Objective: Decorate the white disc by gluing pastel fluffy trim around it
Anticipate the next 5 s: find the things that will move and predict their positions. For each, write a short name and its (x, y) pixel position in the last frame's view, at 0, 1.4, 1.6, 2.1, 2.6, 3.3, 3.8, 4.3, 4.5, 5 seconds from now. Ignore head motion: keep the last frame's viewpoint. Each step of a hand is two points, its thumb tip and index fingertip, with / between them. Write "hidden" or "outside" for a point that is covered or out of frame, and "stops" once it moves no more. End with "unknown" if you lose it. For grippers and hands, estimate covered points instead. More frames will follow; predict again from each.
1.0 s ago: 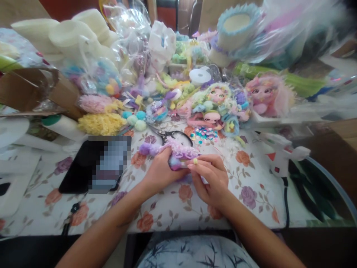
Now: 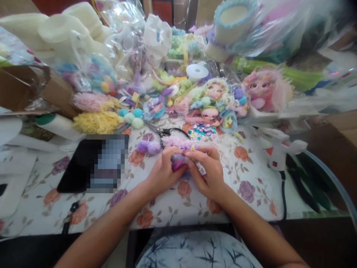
white disc with purple fluffy doll decoration: (178, 155) (186, 156) (186, 155) (186, 157) (186, 158) (186, 156) stops
thin pale yellow trim strip: (192, 149) (200, 155) (195, 156) (191, 156) (192, 156) (193, 154) stops
left hand: (186, 164)/(181, 151) (187, 164)/(189, 154) (190, 163)/(187, 153) (191, 165)/(188, 154) (189, 167)/(188, 157) (189, 162)/(185, 154) (189, 161)/(183, 154) (188, 163)/(184, 151) (188, 162)/(184, 152) (189, 162)/(181, 153)
right hand: (192, 162)/(185, 156) (210, 157)/(205, 157) (206, 158)/(198, 157) (204, 157)/(192, 156) (201, 156)/(192, 156) (200, 155)/(199, 154) (202, 151)/(199, 152) stops

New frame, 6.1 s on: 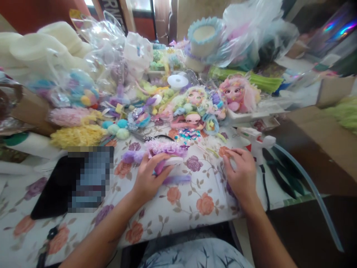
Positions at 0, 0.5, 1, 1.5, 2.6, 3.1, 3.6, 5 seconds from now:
white disc with purple fluffy doll decoration: (170, 159) (169, 158) (161, 154) (160, 154) (161, 155) stops
white hot glue gun: (258, 144) (258, 144) (240, 161) (205, 164) (205, 163) (207, 163) (210, 163) (212, 164)
left hand: (169, 164)/(168, 157) (171, 165)/(168, 158) (163, 158)/(159, 151) (164, 159)/(162, 151) (166, 161)/(163, 152) (167, 161)/(163, 153) (166, 160)/(162, 153) (164, 159)/(159, 152)
right hand: (227, 157)/(225, 152) (247, 152)/(252, 152) (228, 171)/(222, 171) (194, 175)/(194, 182) (197, 176)/(199, 186) (199, 175)/(202, 185) (200, 175)/(204, 185) (203, 175)/(205, 188)

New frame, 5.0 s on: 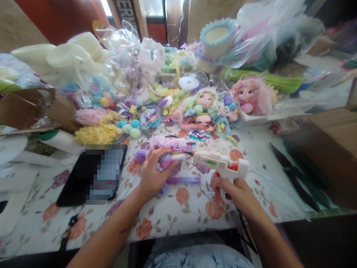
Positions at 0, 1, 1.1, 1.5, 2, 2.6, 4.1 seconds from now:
white disc with purple fluffy doll decoration: (174, 153) (167, 156) (166, 158) (166, 157) (166, 152) (177, 156) (175, 159)
white hot glue gun: (224, 166) (271, 171) (283, 168) (275, 148) stops
thin pale yellow trim strip: hidden (223, 155) (223, 155) (223, 155) (223, 155) (226, 153) (181, 154)
left hand: (174, 159)/(170, 152) (167, 159)/(159, 141) (166, 160)/(159, 141) (167, 156)/(162, 144) (167, 152)/(157, 140) (177, 161)/(172, 150) (180, 166)/(178, 155)
right hand: (213, 178)/(216, 191) (250, 176)/(243, 176) (262, 171)/(256, 171) (260, 152)/(260, 151) (275, 168)/(272, 167) (229, 154)/(228, 157) (191, 156)/(185, 158)

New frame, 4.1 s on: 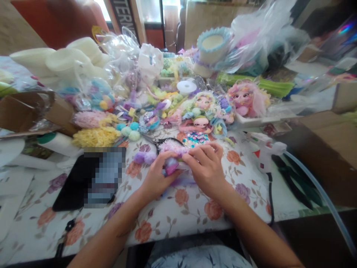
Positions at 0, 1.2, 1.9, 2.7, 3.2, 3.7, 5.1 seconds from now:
right hand: (189, 157)/(183, 159) (192, 157)/(184, 160) (194, 161)/(191, 164) (196, 162)/(190, 163) (196, 164)/(189, 165) (195, 165)/(189, 165) (184, 169)/(179, 156)

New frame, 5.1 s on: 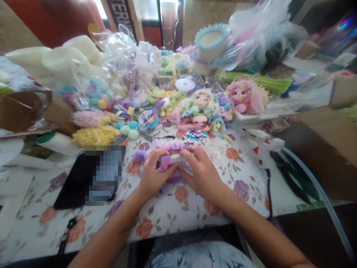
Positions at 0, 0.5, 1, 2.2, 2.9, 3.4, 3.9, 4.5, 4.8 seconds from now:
white disc with purple fluffy doll decoration: (174, 157) (172, 155) (175, 158) (175, 154) (175, 155) (174, 157) (180, 155) (180, 166) (181, 166)
left hand: (176, 161)/(169, 155) (173, 159)/(165, 154) (177, 162)/(168, 155) (173, 159)/(172, 150) (172, 158)/(174, 152) (172, 161)/(176, 151) (171, 154)/(175, 148) (171, 161)/(171, 158) (174, 162)/(171, 158)
right hand: (183, 166)/(178, 154) (179, 164)/(177, 151) (183, 165)/(180, 154) (185, 161)/(178, 154) (181, 162)/(173, 159) (182, 163)/(172, 159) (188, 160)/(183, 152) (185, 168)/(184, 154) (185, 168)/(184, 154)

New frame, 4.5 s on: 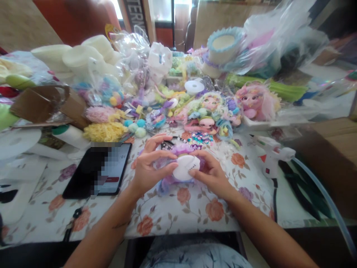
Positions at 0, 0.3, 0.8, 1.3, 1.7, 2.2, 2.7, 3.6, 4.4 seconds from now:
white disc with purple fluffy doll decoration: (186, 167) (186, 167) (187, 168) (187, 160) (188, 162) (188, 163) (188, 159) (189, 161) (190, 162)
left hand: (177, 162)/(177, 159) (179, 163)/(177, 159) (176, 166)/(179, 161) (183, 166)/(178, 156) (183, 167)/(179, 160) (185, 169)/(179, 163) (147, 146)/(129, 133) (182, 160)/(181, 154) (180, 162)/(180, 157)
right hand: (190, 171)/(190, 156) (190, 171)/(190, 156) (191, 172)/(191, 157) (191, 166)/(191, 154) (191, 170)/(192, 158) (192, 169)/(193, 159) (195, 162)/(194, 153) (194, 166)/(195, 156) (193, 169)/(194, 158)

